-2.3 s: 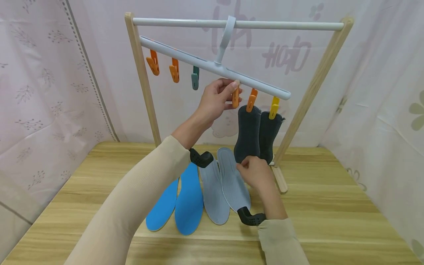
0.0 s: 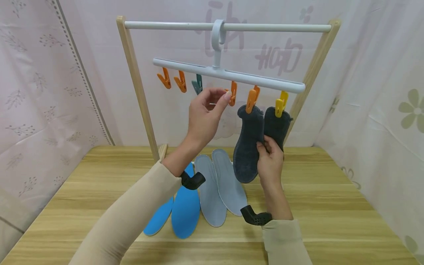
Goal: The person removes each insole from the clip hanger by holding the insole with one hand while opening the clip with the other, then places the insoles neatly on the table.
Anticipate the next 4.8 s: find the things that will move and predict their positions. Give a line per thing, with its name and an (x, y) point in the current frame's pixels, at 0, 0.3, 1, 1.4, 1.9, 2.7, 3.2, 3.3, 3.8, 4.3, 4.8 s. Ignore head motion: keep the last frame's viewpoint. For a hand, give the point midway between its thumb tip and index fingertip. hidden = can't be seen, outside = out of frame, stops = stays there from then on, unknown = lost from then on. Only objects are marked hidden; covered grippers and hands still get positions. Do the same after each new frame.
dark fleece insole: (248, 145) (250, 145) (250, 146) (249, 144) (248, 145) (247, 151) (249, 165) (249, 168) (248, 177) stops
white clip hanger: (217, 73) (218, 73) (218, 73) (216, 72) (213, 72) (210, 70) (208, 71) stops
left hand: (236, 94) (251, 96) (265, 90) (267, 89) (266, 86) (261, 80) stops
right hand: (266, 139) (266, 139) (265, 140) (265, 140) (263, 142) (262, 147) (264, 159) (265, 161) (261, 169) (258, 176) (260, 176)

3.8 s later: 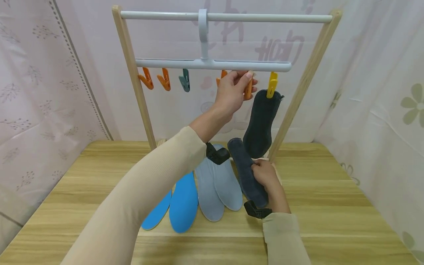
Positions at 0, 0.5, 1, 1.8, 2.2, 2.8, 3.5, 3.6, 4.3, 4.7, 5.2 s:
dark fleece insole: (246, 172) (245, 174) (244, 175) (249, 182) stops
dark fleece insole: (261, 125) (261, 125) (261, 125) (258, 127) (256, 131) (254, 136) (254, 138) stops
left hand: (260, 73) (259, 74) (259, 75) (258, 75) (258, 77) (258, 77) (259, 78) (259, 78) (271, 82) (272, 84) (278, 83)
right hand: (260, 165) (257, 171) (259, 172) (266, 149) (262, 146) (260, 142) (260, 141) (260, 141) (261, 140) (260, 141) (257, 142)

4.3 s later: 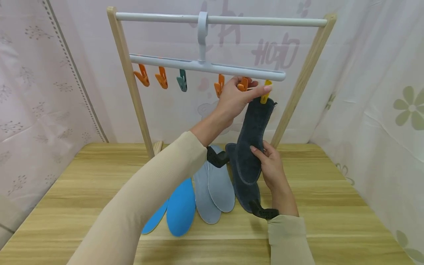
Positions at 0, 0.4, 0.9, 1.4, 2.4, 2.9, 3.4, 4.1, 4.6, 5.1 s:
dark fleece insole: (252, 141) (251, 140) (248, 141) (248, 142) (255, 142) (259, 149) (271, 157) (268, 169) (267, 173) (265, 176)
left hand: (268, 84) (269, 86) (274, 85) (276, 86) (274, 83) (275, 82) (274, 86) (279, 90) (269, 94) (269, 97)
right hand: (258, 142) (257, 143) (254, 144) (254, 144) (260, 145) (266, 152) (278, 158) (274, 169) (273, 173) (275, 174)

